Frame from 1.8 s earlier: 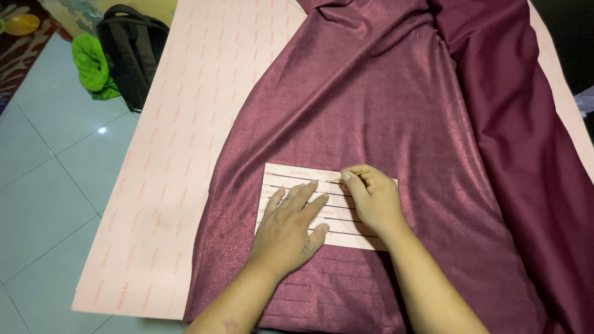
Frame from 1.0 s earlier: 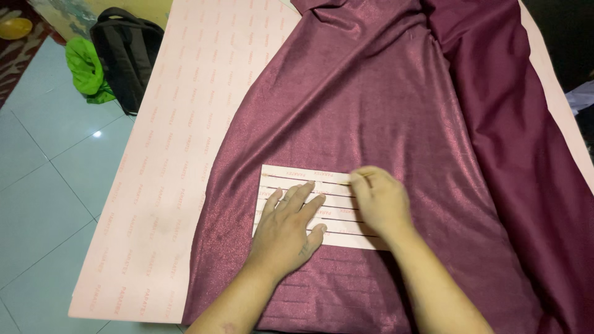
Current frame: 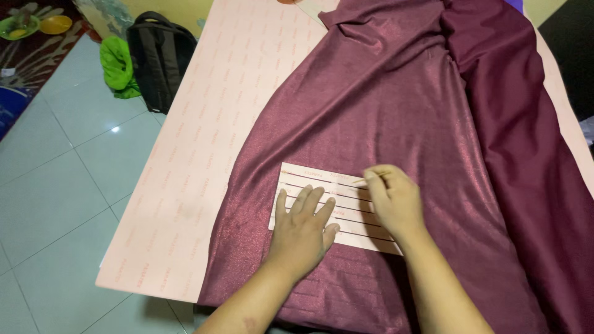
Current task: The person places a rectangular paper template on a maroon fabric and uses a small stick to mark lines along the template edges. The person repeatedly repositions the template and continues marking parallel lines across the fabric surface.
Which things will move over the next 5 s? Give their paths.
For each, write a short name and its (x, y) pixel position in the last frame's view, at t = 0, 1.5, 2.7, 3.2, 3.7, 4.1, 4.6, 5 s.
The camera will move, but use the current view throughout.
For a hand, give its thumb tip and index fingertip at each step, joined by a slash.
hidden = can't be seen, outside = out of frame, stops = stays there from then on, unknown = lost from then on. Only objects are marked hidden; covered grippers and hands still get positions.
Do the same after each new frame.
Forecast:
small thin marking stick: (362, 180) (290, 167) (320, 184) (318, 181) (337, 187) (327, 196) (324, 194) (333, 194)
left hand: (336, 228)/(331, 201) (322, 229)/(311, 211) (322, 232)/(309, 204) (322, 231)/(310, 205) (323, 232)/(310, 207) (318, 235)/(308, 214) (318, 237)/(309, 215) (317, 236)/(308, 210)
right hand: (372, 175)/(369, 174) (298, 161)/(296, 163) (321, 177)/(326, 177) (318, 174)/(324, 175) (344, 186)/(340, 187) (330, 192)/(328, 191) (323, 188)/(329, 188) (329, 190)/(334, 193)

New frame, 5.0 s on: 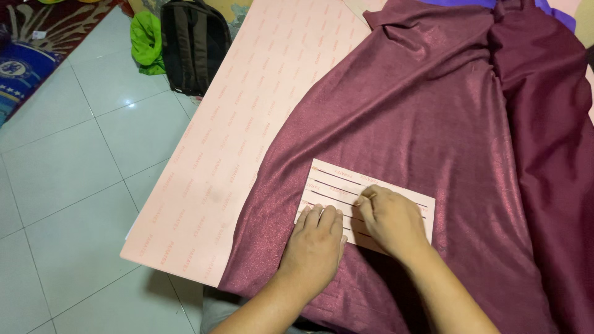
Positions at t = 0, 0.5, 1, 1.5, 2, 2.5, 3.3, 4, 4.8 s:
small thin marking stick: (362, 200) (368, 201) (356, 215) (360, 213) (361, 210) (375, 219) (341, 228) (338, 224) (445, 238)
left hand: (344, 241)/(338, 214) (343, 240)/(338, 211) (339, 250)/(336, 226) (336, 252)/(334, 221) (336, 257)/(334, 227) (335, 259)/(335, 228) (336, 266)/(331, 241) (336, 264)/(332, 237) (324, 253)/(315, 222)
right hand: (360, 197)/(363, 200) (365, 198)/(367, 200) (359, 212)/(359, 209) (358, 210)/(362, 213) (357, 210)/(361, 211) (371, 217)/(366, 218) (343, 224)/(347, 221) (339, 219)/(344, 219) (452, 250)/(446, 239)

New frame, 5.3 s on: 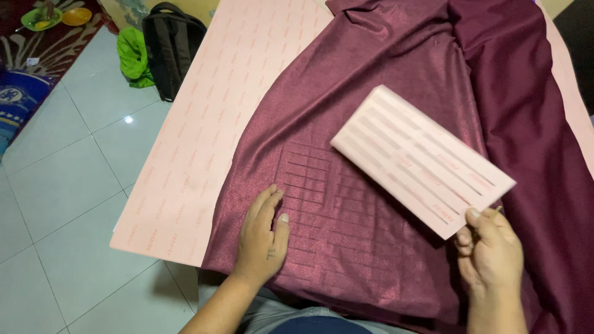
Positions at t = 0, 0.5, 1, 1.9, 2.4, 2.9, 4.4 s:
pink slotted paper template: (422, 160) (431, 132) (348, 76) (348, 76) (348, 76) (348, 76) (394, 72)
small thin marking stick: (494, 211) (498, 177) (524, 228) (538, 248) (546, 269) (550, 262) hidden
shiny maroon fabric: (394, 151) (394, 151) (394, 161) (399, 159) (395, 147) (397, 140) (406, 119)
left hand: (283, 218)/(280, 193) (286, 219)/(282, 196) (245, 198)/(223, 173) (234, 203)/(219, 187) (224, 218)/(210, 198) (230, 202)/(211, 197) (314, 107)/(314, 95)
right hand: (472, 211)/(469, 209) (478, 176)/(471, 167) (491, 230)/(525, 215) (523, 247)/(545, 248) (525, 264)/(546, 274) (511, 261)/(537, 264) (422, 119)/(426, 125)

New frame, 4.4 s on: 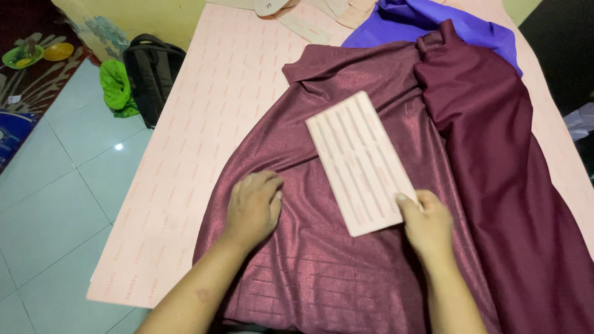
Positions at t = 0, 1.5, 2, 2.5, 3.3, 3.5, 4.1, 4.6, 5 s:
pink slotted paper template: (361, 162) (462, 203) (427, 201) (323, 212) (317, 218) (292, 224) (309, 236) (319, 236) (325, 231)
small thin marking stick: hidden (541, 270) (517, 265) (430, 240) (419, 246) (430, 258) (448, 260) (414, 272) (430, 262)
shiny maroon fabric: (382, 199) (376, 211) (377, 212) (377, 205) stops
left hand: (280, 195)/(279, 180) (306, 239)/(307, 207) (207, 250)/(185, 222) (267, 251)/(254, 216) (253, 220)/(251, 201) (224, 232)/(223, 213) (240, 242)/(238, 223) (247, 243)/(247, 224) (242, 244)/(252, 228)
right hand: (400, 198)/(405, 199) (527, 243)/(526, 242) (483, 247)/(489, 238) (410, 241)/(421, 221) (403, 245)/(405, 231) (416, 260)/(425, 241) (433, 257)/(444, 243) (395, 266)/(383, 258) (408, 261)/(394, 254)

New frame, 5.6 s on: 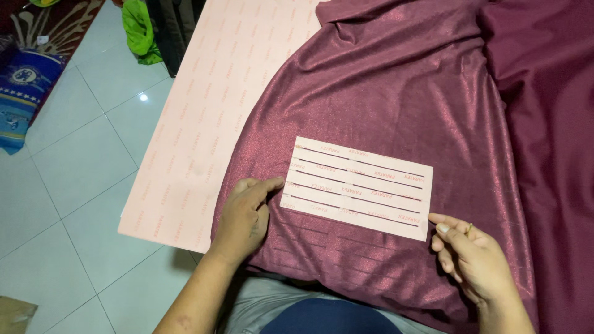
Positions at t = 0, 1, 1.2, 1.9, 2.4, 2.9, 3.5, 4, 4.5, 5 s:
pink slotted paper template: (358, 188) (341, 190) (340, 191) (339, 193) (348, 190) (352, 190) (350, 190) (348, 191) (353, 188) (347, 187)
small thin marking stick: (468, 229) (443, 234) (442, 238) (446, 238) (456, 236) (461, 232) (457, 232) (457, 234) (459, 230) (450, 226)
left hand: (261, 204)/(280, 182) (244, 206)/(261, 182) (244, 206)/(260, 183) (243, 207)/(261, 188) (252, 204)/(270, 186) (255, 205)/(275, 187) (253, 205)/(272, 189) (245, 198)/(257, 177) (257, 200)/(257, 180) (225, 190)/(224, 169)
right hand: (444, 227)/(430, 219) (423, 231)/(409, 222) (421, 233)/(408, 224) (424, 236)/(410, 226) (431, 234)/(418, 224) (437, 231)/(423, 222) (433, 231)/(420, 222) (431, 230)/(421, 223) stops

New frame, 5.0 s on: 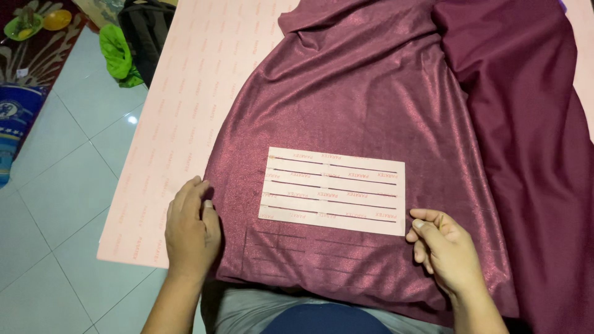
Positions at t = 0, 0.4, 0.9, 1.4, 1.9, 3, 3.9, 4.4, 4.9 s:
pink slotted paper template: (334, 190) (327, 193) (323, 195) (325, 195) (329, 193) (355, 177) stops
small thin marking stick: (438, 219) (438, 222) (434, 226) (434, 229) (437, 227) (286, 186) (287, 167) (287, 164) (284, 189)
left hand: (210, 205)/(208, 185) (264, 221)/(259, 197) (256, 223)/(257, 203) (252, 223)/(255, 205) (261, 227)/(268, 208) (361, 222)/(363, 212) (372, 230)/(366, 210) (369, 232)/(364, 201) (375, 227)/(371, 211)
right hand: (420, 221)/(412, 215) (420, 224)/(412, 216) (414, 225)/(410, 215) (417, 226)/(410, 218) (420, 225)/(413, 216) (288, 187)/(289, 189) (288, 171)/(289, 168) (290, 157)/(293, 156) (291, 187)/(292, 184)

